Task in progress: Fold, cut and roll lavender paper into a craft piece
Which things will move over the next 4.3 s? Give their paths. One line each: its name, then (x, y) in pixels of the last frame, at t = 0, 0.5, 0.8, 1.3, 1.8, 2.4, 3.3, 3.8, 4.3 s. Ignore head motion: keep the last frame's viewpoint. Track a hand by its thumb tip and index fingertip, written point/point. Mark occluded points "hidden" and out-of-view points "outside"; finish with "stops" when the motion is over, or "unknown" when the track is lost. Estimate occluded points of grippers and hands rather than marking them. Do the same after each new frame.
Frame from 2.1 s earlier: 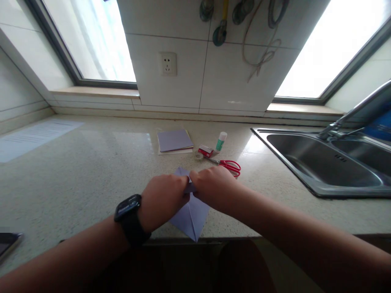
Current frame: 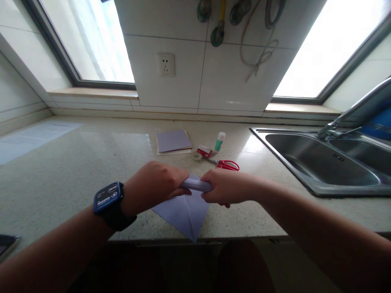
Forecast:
rolled lavender paper sheet: (195, 184) (193, 184) (190, 177) (190, 152) (188, 144) (185, 149) (186, 151) (188, 155) (195, 153)
left hand: (186, 191)/(178, 185) (205, 183)/(201, 181) (205, 159)/(194, 175) (217, 155)/(201, 158) (201, 128)/(192, 141) (197, 131)/(188, 147) (197, 133)/(185, 149) (198, 143)/(185, 155) (202, 147)/(197, 145)
right hand: (209, 200)/(209, 203) (190, 222)/(194, 217) (190, 204)/(193, 205) (188, 179)/(195, 178) (192, 160)/(191, 159) (193, 166)/(192, 165) (190, 177)/(196, 178) (191, 183)/(195, 186) (198, 164)/(197, 162)

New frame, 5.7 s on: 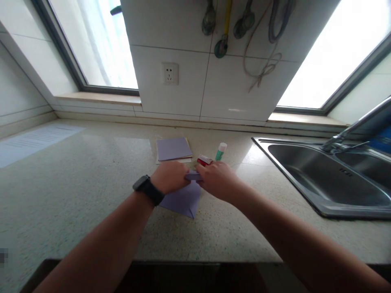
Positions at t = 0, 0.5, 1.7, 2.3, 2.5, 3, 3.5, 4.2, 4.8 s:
left hand: (190, 177)/(185, 181) (194, 173)/(191, 176) (191, 178)/(186, 180) (193, 181)/(186, 185) (195, 182)/(187, 186) (194, 179)/(189, 182) stops
right hand: (200, 179)/(201, 176) (200, 186)/(203, 189) (202, 176)/(202, 177) (204, 168)/(202, 173) (203, 170)/(202, 174) (204, 177)/(205, 179) (203, 184)/(208, 186) (204, 180)/(208, 182) (205, 184)/(206, 181)

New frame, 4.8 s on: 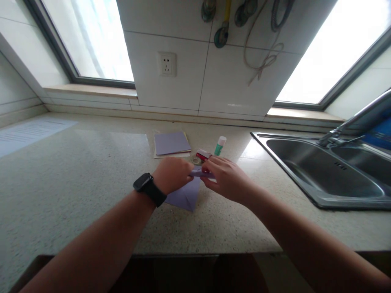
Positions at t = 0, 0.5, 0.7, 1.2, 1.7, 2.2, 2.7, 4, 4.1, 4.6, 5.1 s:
rolled lavender paper sheet: (198, 173) (196, 160) (203, 154) (196, 161) (204, 166) (208, 167) (207, 168) (204, 172) (202, 170) (199, 170) (197, 168)
left hand: (194, 173)/(187, 175) (198, 164)/(191, 162) (208, 165)/(204, 147) (206, 161)/(202, 163) (210, 172)/(206, 169) (205, 168)/(199, 177) (208, 168)/(201, 178) (198, 171)/(198, 173) (195, 168)/(194, 172) (195, 174)/(191, 178) (197, 177)/(189, 176)
right hand: (204, 177)/(206, 174) (206, 166)/(203, 161) (203, 165)/(198, 161) (203, 169)/(200, 163) (206, 167)/(205, 165) (208, 171)/(205, 167) (209, 168)/(207, 167) (201, 182)/(205, 182) (202, 174)/(202, 175) (202, 172)/(202, 175) unknown

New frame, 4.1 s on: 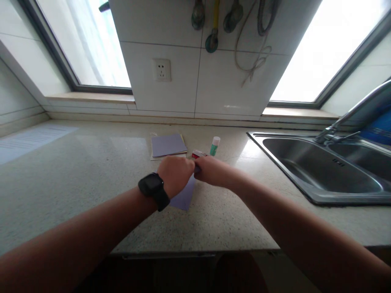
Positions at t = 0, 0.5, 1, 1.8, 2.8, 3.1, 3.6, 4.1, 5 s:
left hand: (188, 168)/(188, 172) (189, 174)/(186, 177) (192, 176)/(184, 176) (188, 167)/(184, 172) (188, 167)/(184, 171) (188, 173)/(182, 178) (187, 161)/(187, 164) (187, 163)/(184, 168) (191, 160)/(190, 165)

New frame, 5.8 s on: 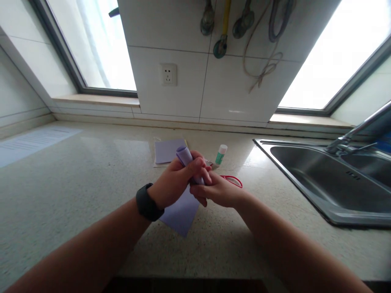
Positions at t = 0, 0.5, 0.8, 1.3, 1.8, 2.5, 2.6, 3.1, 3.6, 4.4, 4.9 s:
rolled lavender paper sheet: (191, 165) (186, 163) (195, 169) (197, 171) (197, 178) (193, 176) (193, 176) (186, 179) (186, 183) (187, 188) (185, 194)
left hand: (201, 159)/(201, 169) (200, 158)/(197, 165) (205, 172)/(199, 173) (204, 178)/(198, 172) (198, 175)/(192, 180) (191, 170)/(194, 170) (190, 169)/(194, 168) (187, 166)/(192, 167) (190, 170)/(192, 165) (177, 204)/(176, 204) (175, 211)/(176, 213)
right hand: (189, 190)/(196, 194) (189, 184)/(192, 184) (202, 176)/(199, 164) (200, 174)/(198, 169) (201, 175)/(203, 178) (202, 179)/(199, 174) (202, 181)/(198, 175) (203, 188)/(199, 182) (202, 191)/(196, 186) (200, 201)/(196, 200) (199, 208)/(197, 211)

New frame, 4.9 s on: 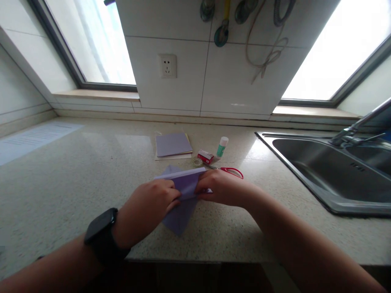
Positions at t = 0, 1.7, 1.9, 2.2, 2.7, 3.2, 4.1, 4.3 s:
left hand: (177, 201)/(178, 203) (176, 200)/(177, 203) (176, 199)/(174, 203) (174, 198)/(172, 205) (175, 198)/(174, 202) (173, 191)/(175, 195) (170, 186)/(170, 188) (173, 187)/(170, 189)
right hand: (200, 197)/(198, 200) (197, 197)/(195, 199) (196, 197)/(195, 199) (197, 196)/(195, 198) (197, 196)/(195, 198) (197, 190)/(197, 195) (194, 185)/(194, 188) (194, 187)/(193, 186)

